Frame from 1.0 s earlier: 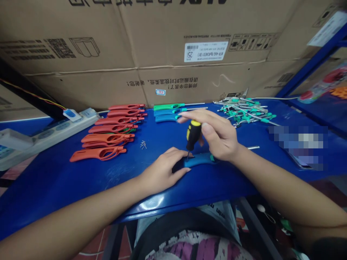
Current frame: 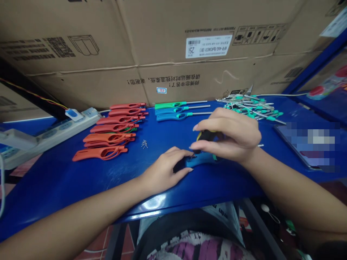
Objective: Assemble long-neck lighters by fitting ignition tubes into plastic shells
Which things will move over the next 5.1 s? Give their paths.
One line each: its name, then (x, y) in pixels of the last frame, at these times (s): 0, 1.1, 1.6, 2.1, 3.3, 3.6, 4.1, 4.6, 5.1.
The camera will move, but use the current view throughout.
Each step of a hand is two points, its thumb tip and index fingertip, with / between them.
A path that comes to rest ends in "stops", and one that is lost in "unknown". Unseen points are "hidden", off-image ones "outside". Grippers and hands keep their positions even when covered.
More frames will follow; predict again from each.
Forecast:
black and yellow screwdriver: (204, 138) (195, 139) (196, 141) (193, 138) (236, 82) (237, 85) (233, 102) hidden hidden
blue long-neck lighter: (202, 158) (201, 159) (202, 159) (202, 158) (199, 152) (201, 148) (177, 99) stops
left hand: (192, 169)/(194, 159) (193, 170)/(193, 158) (193, 169)/(193, 159) (193, 170)/(194, 159) (179, 161)/(186, 148) (180, 153)/(188, 140) (157, 106)/(159, 100) (161, 105)/(164, 101) (160, 106)/(163, 103)
right hand: (196, 145)/(187, 130) (194, 145)/(182, 133) (195, 147)/(179, 129) (195, 137)/(180, 128) (225, 85)/(228, 79) (225, 88)/(227, 84) (226, 105)/(223, 102) (220, 121)/(218, 117) (219, 120)/(218, 117)

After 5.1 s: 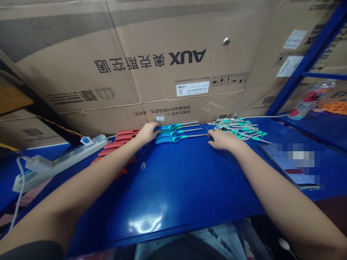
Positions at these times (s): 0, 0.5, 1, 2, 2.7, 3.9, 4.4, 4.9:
red lighter shell half: hidden hidden hidden (179, 162) (174, 168) (179, 179) (183, 177) (181, 175)
red lighter shell half: hidden hidden hidden (180, 159) (174, 165) (176, 163) (173, 159) (173, 159)
left hand: (159, 131)/(162, 128) (158, 126)/(157, 123) (143, 133)/(136, 132) (174, 157)/(171, 158) (170, 175)/(171, 158) (175, 176)/(176, 167) (174, 180)/(178, 171) (173, 181)/(174, 175)
right hand: (210, 141)/(210, 138) (209, 140)/(210, 138) (204, 130)/(205, 133) (190, 153)/(185, 152) (190, 175)/(186, 170) (190, 157)/(201, 158) (240, 130)/(239, 130) (246, 131)/(246, 131)

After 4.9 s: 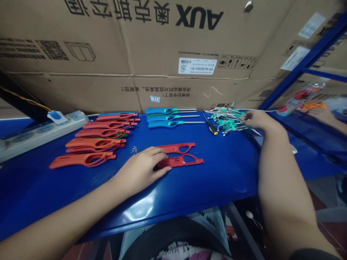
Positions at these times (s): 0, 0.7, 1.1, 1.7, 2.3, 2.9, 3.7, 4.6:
red lighter shell half: (177, 162) (171, 158) (171, 158) (172, 157) (174, 159) (171, 158) stops
metal ignition tube with green collar: (250, 127) (216, 114) (198, 133) (195, 142) (197, 154) (195, 155) (193, 155) (192, 155)
left hand: (168, 167)/(170, 161) (167, 164)/(162, 161) (166, 158)/(159, 144) (166, 153)/(167, 145) (169, 158)/(173, 156) (166, 157)/(170, 155) (165, 157)/(168, 157) (164, 157)/(168, 157)
right hand: (242, 122)/(242, 122) (210, 116)/(209, 114) (191, 137)/(193, 135) (189, 147)/(190, 146) (196, 156)/(197, 155) (199, 156)/(200, 157) (195, 156)/(196, 157) (197, 153)/(198, 158)

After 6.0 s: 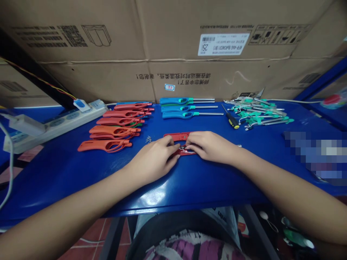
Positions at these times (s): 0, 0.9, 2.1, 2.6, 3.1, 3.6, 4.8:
right hand: (187, 147)/(189, 150) (186, 147)/(188, 150) (200, 152)/(196, 150) (197, 153)/(191, 152) (196, 154)/(190, 153) (194, 155)/(192, 152) (192, 155)/(192, 153)

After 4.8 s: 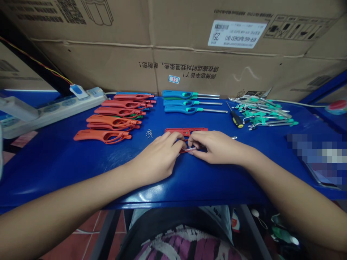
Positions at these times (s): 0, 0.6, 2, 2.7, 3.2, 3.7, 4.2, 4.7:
metal ignition tube with green collar: (205, 146) (204, 146) (206, 144) (210, 142) (215, 147) stops
small green plastic trigger: hidden hidden hidden hidden hidden (263, 110) (221, 125) (218, 127)
left hand: (176, 153)/(185, 151) (176, 153)/(184, 151) (179, 153)/(186, 150) (178, 151)/(180, 148) (175, 149)/(181, 144) (178, 151)/(183, 142) stops
right hand: (193, 152)/(193, 149) (193, 152)/(194, 150) (198, 150)/(193, 146) (193, 151)/(184, 146) (253, 112)/(248, 103) (254, 117)/(257, 118) (220, 124)/(221, 125) (217, 128)/(223, 130)

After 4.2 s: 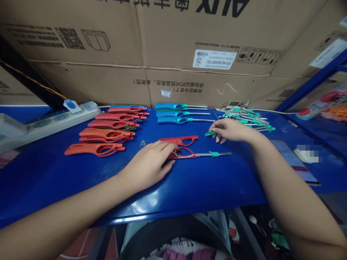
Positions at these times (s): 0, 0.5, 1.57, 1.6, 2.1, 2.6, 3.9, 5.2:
small green plastic trigger: (210, 134) (207, 135) (208, 135) (208, 135) (206, 136) (201, 136) (180, 154) (180, 154)
right hand: (209, 132)/(210, 134) (207, 136)/(212, 138) (213, 131)/(211, 128) (215, 130)/(211, 128) (203, 133)/(204, 135) (204, 137)/(207, 138) (190, 154)/(190, 159) (191, 155)/(190, 159)

